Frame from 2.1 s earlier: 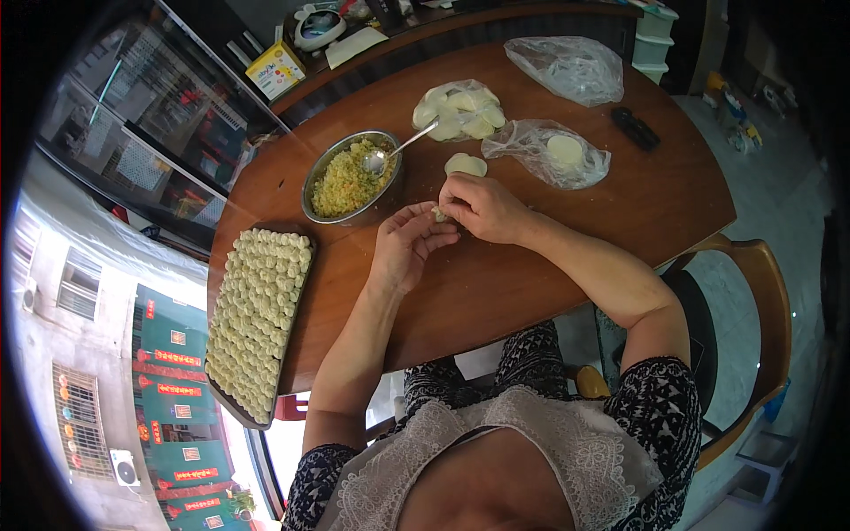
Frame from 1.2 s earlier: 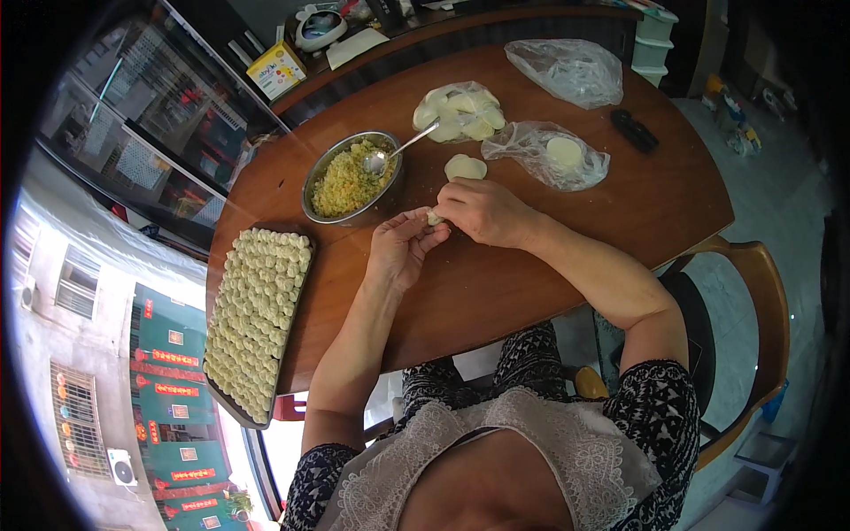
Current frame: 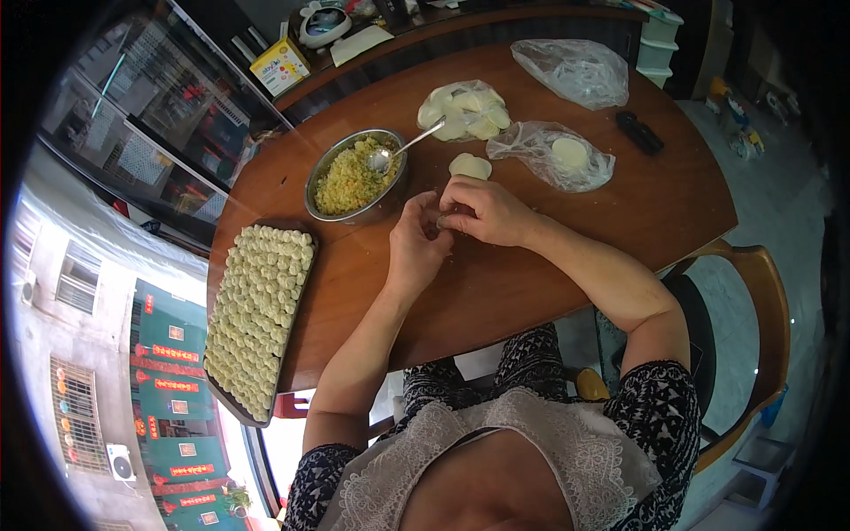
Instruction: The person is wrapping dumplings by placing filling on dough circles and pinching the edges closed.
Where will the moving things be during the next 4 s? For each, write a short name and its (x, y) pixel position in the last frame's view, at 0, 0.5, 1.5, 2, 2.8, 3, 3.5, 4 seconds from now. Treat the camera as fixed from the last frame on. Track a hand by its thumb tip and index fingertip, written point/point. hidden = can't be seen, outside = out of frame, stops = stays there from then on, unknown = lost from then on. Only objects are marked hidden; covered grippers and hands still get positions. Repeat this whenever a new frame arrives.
small pleated dumpling: (436, 219) (444, 221) (448, 211) (419, 226) hidden hidden hidden hidden
left hand: (449, 226)/(434, 197) (450, 222)/(446, 211) (450, 215)/(444, 200) (422, 224)/(410, 212) (200, 313)/(201, 311) (212, 321)/(211, 321) (229, 309)/(230, 312) (232, 305)/(233, 310)
right hand: (450, 219)/(451, 208) (453, 200)/(457, 197) (472, 176)/(474, 174) (473, 172)/(476, 170) (469, 176)/(472, 173) stops

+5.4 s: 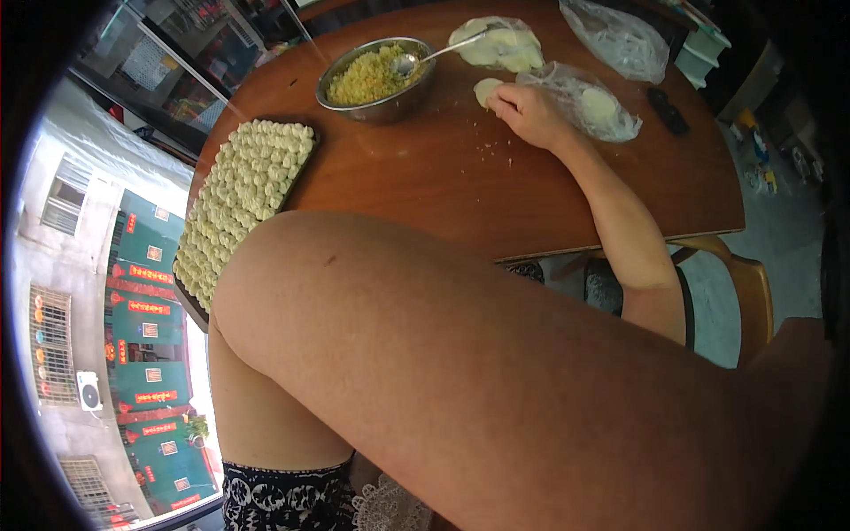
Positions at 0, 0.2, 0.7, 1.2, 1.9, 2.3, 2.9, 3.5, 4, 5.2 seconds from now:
round dough wrapper: (487, 92) (487, 92) (487, 92) (487, 92) (487, 92) (487, 89) (459, 105) (462, 110) (472, 116) (477, 121)
left hand: (695, 467)/(686, 456) (681, 473)/(672, 463) (709, 291)/(699, 288) (459, 103)/(458, 108) (455, 109)/(454, 117) (456, 110)/(455, 119) (462, 106)/(471, 106) (458, 112)/(463, 110) (462, 117)/(467, 116) (466, 114)/(474, 118)
right hand: (491, 99)/(497, 101) (488, 99)/(495, 101) (491, 103)/(492, 101) (501, 87)/(498, 80) (502, 100)/(509, 92) (506, 95)/(513, 93) (477, 110)/(474, 108) (476, 109)/(480, 110) (483, 103)/(488, 112) (478, 107)/(482, 115)

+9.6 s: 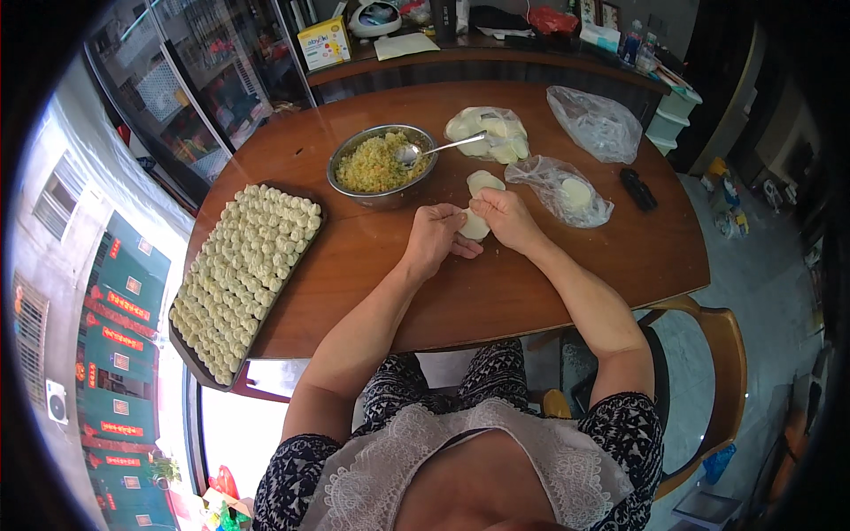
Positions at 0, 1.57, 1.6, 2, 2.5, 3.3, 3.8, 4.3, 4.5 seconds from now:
round dough wrapper: (474, 224) (467, 215) (467, 215) (461, 212) (464, 215) (472, 220) (458, 216) stops
left hand: (465, 213)/(472, 218) (465, 215)/(465, 215) (464, 215)/(463, 216) (458, 206)/(458, 208) (457, 209)/(460, 209) (466, 219)/(464, 211) (455, 213)/(461, 206) stops
right hand: (472, 204)/(478, 213) (471, 205)/(472, 211) (471, 205)/(472, 211) (469, 207)/(469, 215) (468, 206)/(470, 213) (467, 216)/(470, 219) (511, 169)/(512, 150) (495, 183)/(493, 162) (494, 182)/(491, 164)

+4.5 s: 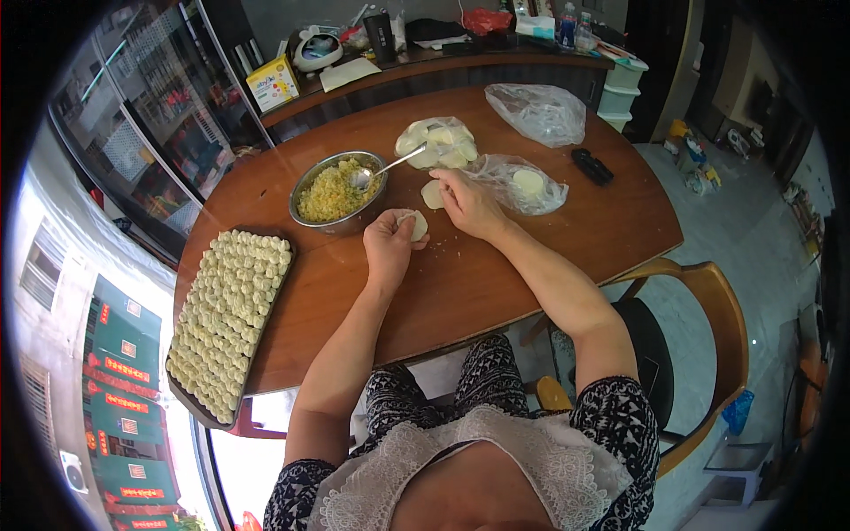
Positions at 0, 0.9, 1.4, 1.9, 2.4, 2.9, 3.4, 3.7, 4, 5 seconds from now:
round dough wrapper: (414, 224) (390, 229) (394, 231) (399, 226) (399, 224) (394, 233) (398, 239) (399, 238) (413, 240) (408, 240)
left hand: (411, 216)/(417, 214) (388, 225)/(394, 224) (386, 221)/(393, 221) (388, 225)/(397, 225) (404, 231)/(404, 227) (402, 229)/(397, 228) (401, 233)/(406, 228) (400, 230)/(405, 229) (411, 233)/(414, 230) (407, 231)/(413, 230)
right hand: (444, 189)/(438, 172) (409, 203)/(412, 206) (396, 221)/(402, 225) (402, 215)/(406, 218) (401, 218)/(405, 219) (399, 226)/(401, 226) (401, 206)/(401, 206) (404, 178)/(403, 184) (394, 150)/(396, 160) (384, 166)/(381, 160)

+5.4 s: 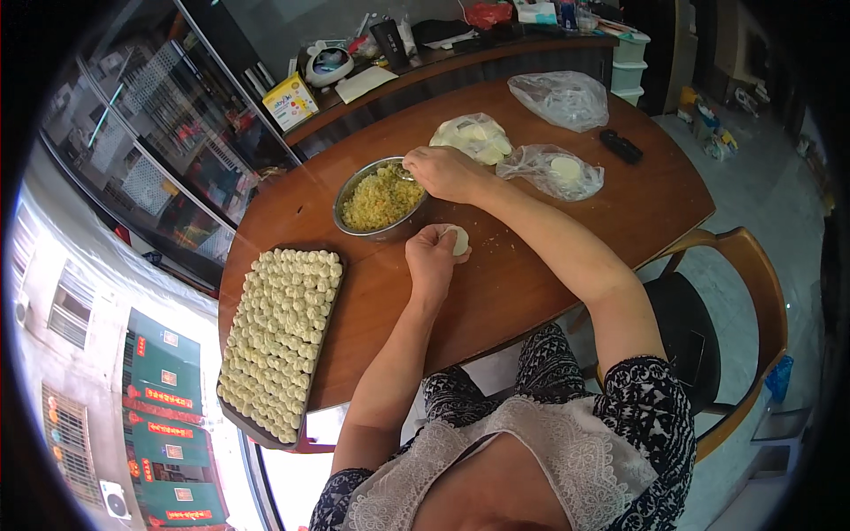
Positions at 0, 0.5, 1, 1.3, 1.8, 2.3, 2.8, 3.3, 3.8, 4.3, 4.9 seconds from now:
round dough wrapper: (456, 240) (444, 236) (445, 235) (443, 236) (438, 236) (440, 237) (438, 236) (436, 235) (444, 237) stops
metal spoon: (406, 174) (411, 169) (417, 167) (421, 170) (424, 165) (415, 172) (424, 164) (445, 161) (473, 210) (471, 225) (479, 219)
left hand: (452, 231)/(459, 231) (439, 227)/(447, 225) (438, 227)/(445, 226) (435, 229)/(442, 226) (432, 230)/(438, 225) (431, 228)/(440, 226) (427, 228)/(437, 224) (427, 233)/(438, 225) (431, 230)/(446, 222) stops
right hand: (416, 170)/(416, 167) (415, 158)/(417, 159) (425, 141)/(425, 151) (439, 142)/(436, 152) (435, 140)/(434, 149) (426, 147)/(425, 155) (449, 138)/(440, 147) (478, 136)/(468, 146) (504, 187)/(494, 195) (499, 224)/(490, 220) (509, 214)/(497, 212)

